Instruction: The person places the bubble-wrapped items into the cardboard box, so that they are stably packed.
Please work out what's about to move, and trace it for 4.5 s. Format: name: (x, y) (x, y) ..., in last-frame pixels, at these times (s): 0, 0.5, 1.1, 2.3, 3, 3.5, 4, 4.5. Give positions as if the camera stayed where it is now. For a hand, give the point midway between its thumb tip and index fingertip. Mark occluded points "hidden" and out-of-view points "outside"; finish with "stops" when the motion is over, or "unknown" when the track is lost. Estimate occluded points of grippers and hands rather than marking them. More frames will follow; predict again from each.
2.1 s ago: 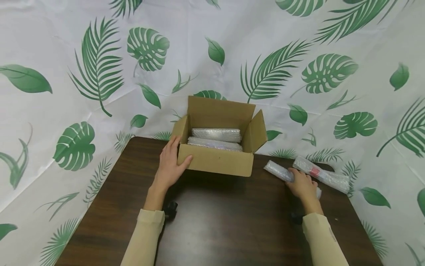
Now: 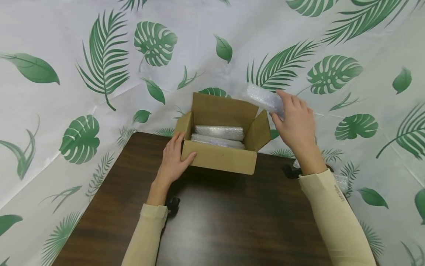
bubble-wrapped bluish item: (274, 103) (237, 105) (219, 128) (219, 133) stops
right hand: (276, 103) (243, 108) (219, 127) (222, 131) (243, 116) (287, 114) (316, 153) (315, 170)

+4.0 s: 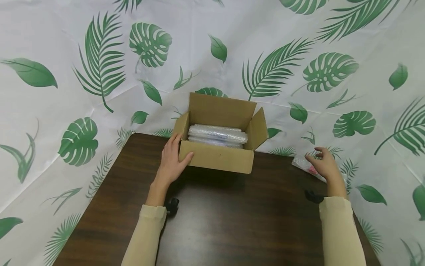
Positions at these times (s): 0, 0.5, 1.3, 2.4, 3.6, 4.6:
bubble-wrapped item with red band: (319, 172) (319, 171) (315, 172) (318, 166) (305, 116) (220, 121)
right hand: (313, 151) (313, 169) (313, 169) (317, 162) (305, 110) (218, 122)

